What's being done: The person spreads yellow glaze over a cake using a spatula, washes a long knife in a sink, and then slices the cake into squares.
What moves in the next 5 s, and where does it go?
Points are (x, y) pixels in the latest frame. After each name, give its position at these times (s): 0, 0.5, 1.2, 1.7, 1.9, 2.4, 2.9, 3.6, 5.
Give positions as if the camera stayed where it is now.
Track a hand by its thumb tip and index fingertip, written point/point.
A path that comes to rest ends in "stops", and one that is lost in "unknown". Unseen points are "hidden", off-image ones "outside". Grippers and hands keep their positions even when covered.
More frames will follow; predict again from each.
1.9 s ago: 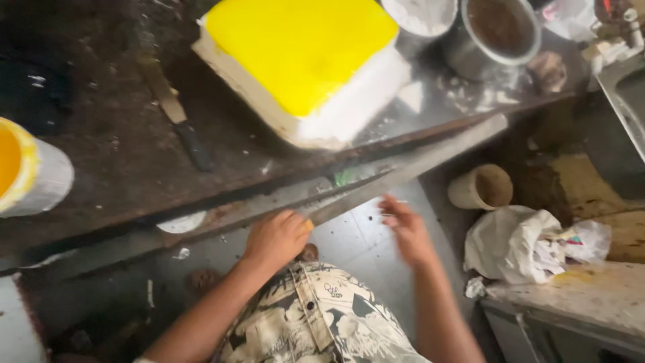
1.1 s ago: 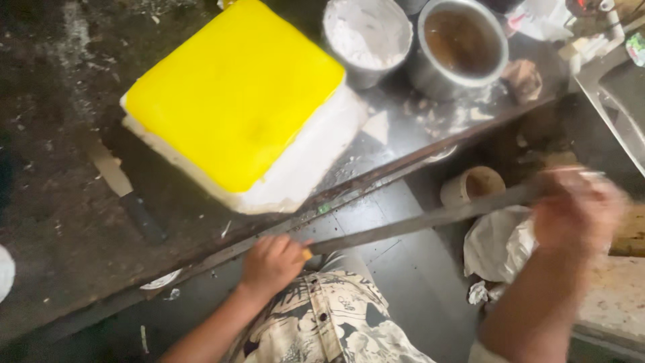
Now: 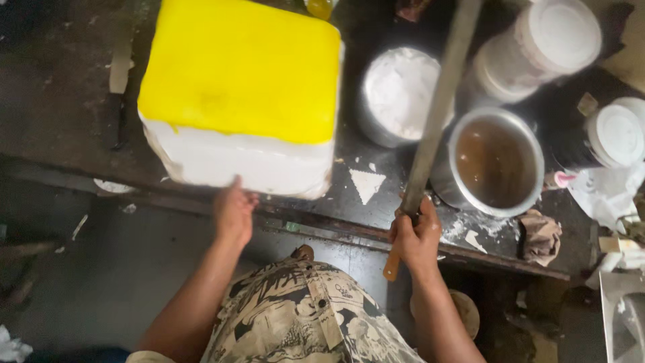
long knife with wooden handle: (433, 131) (324, 97) (269, 69) (267, 65) (268, 67) (272, 86) (289, 146) (299, 190) (216, 49)
yellow-glazed cake on white board: (240, 86) (233, 73) (237, 64) (239, 62) (239, 60) (241, 62) (252, 80) (256, 89) (217, 47)
left hand: (238, 177)/(244, 181) (189, 138)/(193, 130) (190, 137)/(194, 129) (191, 138)/(195, 132) (191, 138)/(196, 132) (192, 136)/(197, 128) (198, 138)/(200, 127) (197, 143)/(198, 133) (185, 125)/(189, 120)
right hand: (404, 213)/(404, 199) (331, 149)/(330, 129) (269, 96)/(273, 81) (267, 90)/(271, 69) (269, 92)/(273, 76) (274, 107)/(281, 114) (292, 166)/(296, 155) (302, 221)/(305, 196) (222, 74)/(221, 48)

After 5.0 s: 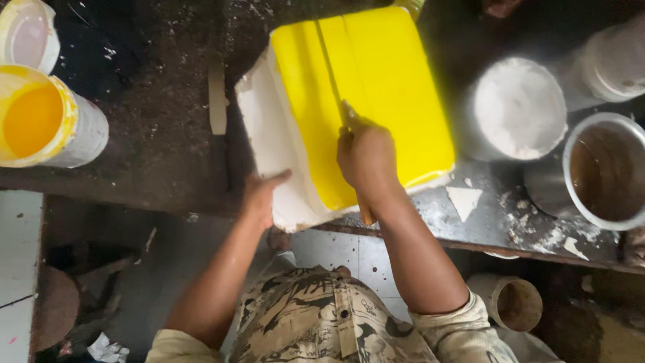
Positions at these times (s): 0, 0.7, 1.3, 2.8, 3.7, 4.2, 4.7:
long knife with wooden handle: (341, 106) (341, 100) (360, 164) outside (428, 131) (424, 133) (439, 194)
yellow-glazed cake on white board: (353, 111) (362, 114) (358, 118) (346, 130) (356, 134) stops
right hand: (347, 132)/(344, 104) (345, 120)/(345, 95) (365, 184)/(368, 181) outside (426, 155)/(428, 136) (424, 157)/(428, 162) (446, 219)/(449, 222)

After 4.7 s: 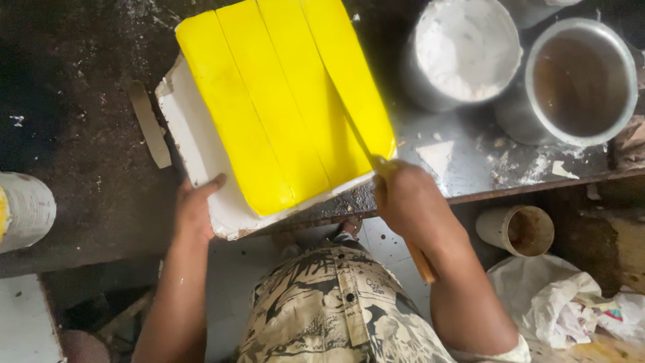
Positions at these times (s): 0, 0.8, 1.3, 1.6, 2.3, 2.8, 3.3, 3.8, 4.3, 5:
long knife with wooden handle: (367, 153) (376, 204) (397, 251) (446, 287) (354, 145) (288, 98) (282, 94) (284, 95) (315, 156) (330, 196)
yellow-glazed cake on white board: (280, 109) (276, 111) (275, 113) (260, 107) (273, 99) (275, 100) (278, 97) (278, 96) (278, 102) (273, 105)
left hand: (222, 177)/(215, 160) (220, 178)/(214, 160) (225, 180)/(215, 159) (229, 197)/(225, 182) (242, 207)/(237, 191) (254, 203)/(244, 185) (258, 201)/(254, 191) (259, 200)/(255, 188) (262, 199)/(255, 186) (263, 202)/(250, 186)
right hand: (379, 178)/(385, 179) (386, 235)/(385, 214) (419, 303)/(417, 286) (456, 328)/(457, 310) (370, 192)/(366, 168) (297, 120)/(291, 93) (292, 119)/(287, 92) (294, 122)/(292, 101) (327, 179)/(331, 176) (343, 234)/(343, 208)

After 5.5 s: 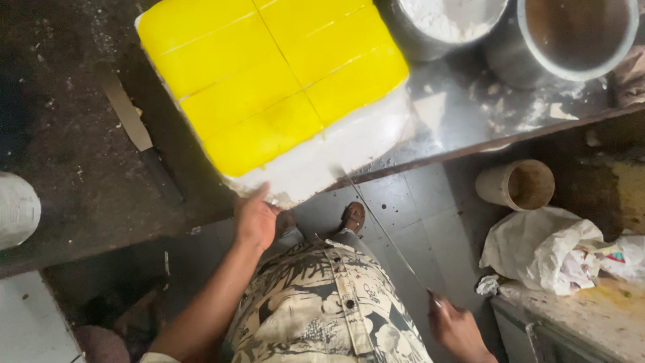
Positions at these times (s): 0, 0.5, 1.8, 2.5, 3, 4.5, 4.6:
long knife with wooden handle: (401, 254) (367, 101) (364, 94) (390, 160) (379, 167) (329, 52) (331, 53)
yellow-glazed cake on white board: (277, 83) (270, 83) (281, 72) (284, 79) (277, 83) (292, 73) (294, 74)
left hand: (268, 190)/(262, 174) (316, 184)/(330, 182) (314, 179)/(320, 176) (319, 177)/(327, 174) (322, 179)/(330, 178) (326, 185)/(335, 181) (327, 185)/(336, 182)
right hand: (428, 309)/(428, 294) (382, 155)/(386, 126) (375, 116)/(372, 108) (402, 200)/(409, 187) (391, 204)/(398, 194) (338, 83)/(345, 65) (339, 84)/(346, 68)

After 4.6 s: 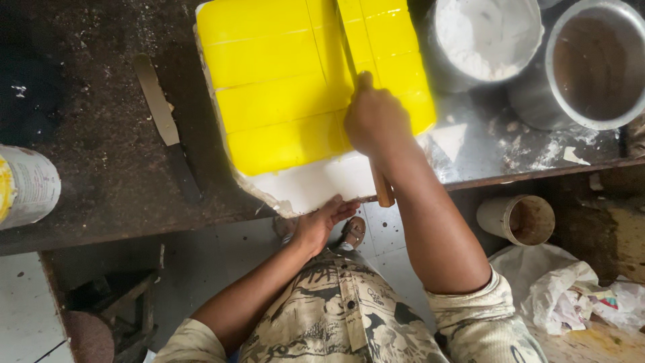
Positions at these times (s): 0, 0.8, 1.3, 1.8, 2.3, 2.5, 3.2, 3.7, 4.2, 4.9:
long knife with wooden handle: (354, 73) (382, 170) (375, 187) (417, 298) (433, 111) (423, 89) (409, 97) (433, 156) (420, 181) (417, 241)
yellow-glazed cake on white board: (314, 89) (312, 90) (306, 95) (303, 99) (309, 92) (308, 89) (303, 88) (315, 88) (313, 88) (307, 89)
left hand: (337, 198)/(345, 196) (338, 195)/(343, 195) (340, 195)/(346, 194) (342, 203)/(352, 202) (368, 193)/(378, 198) (366, 192)/(370, 197) (365, 191)/(370, 193) (373, 190)/(380, 193) stops
right hand: (358, 102)/(366, 87) (397, 204)/(401, 195) (376, 214)/(386, 204) (425, 341)/(430, 327) (431, 145)/(442, 129) (422, 116)/(434, 97) (415, 128)/(422, 115) (447, 193)/(451, 184) (424, 210)/(432, 202) (427, 289)/(436, 279)

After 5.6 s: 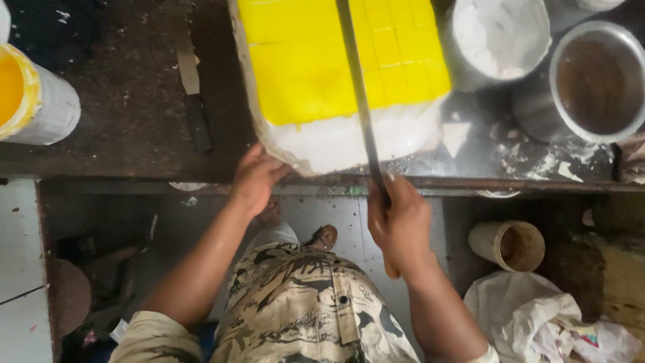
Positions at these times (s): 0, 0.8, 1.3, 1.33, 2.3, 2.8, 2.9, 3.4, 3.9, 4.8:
long knife with wooden handle: (366, 126) (299, 44) (317, 104) (319, 109) (336, 181) (377, 213) (372, 149) (337, 59) (331, 51) (329, 55)
yellow-glazed cake on white board: (343, 61) (339, 58) (337, 58) (336, 57) (332, 69) (331, 64) (333, 62) (342, 66) stops
left hand: (277, 162)/(277, 141) (289, 161)/(287, 142) (290, 161)/(287, 140) (289, 161)/(287, 140) (290, 160)/(285, 142) (284, 158)/(278, 137) (283, 157)/(277, 136) (288, 161)/(288, 149) (293, 163)/(293, 154) (292, 164)/(292, 157)
right hand: (375, 186)/(377, 188) (299, 55)/(309, 63) (321, 121)/(331, 125) (323, 128)/(332, 131) (339, 208)/(349, 208) (386, 282)/(389, 278) (372, 238)/(378, 229) (336, 76)/(347, 75) (331, 71)/(340, 71) (330, 80)/(340, 82)

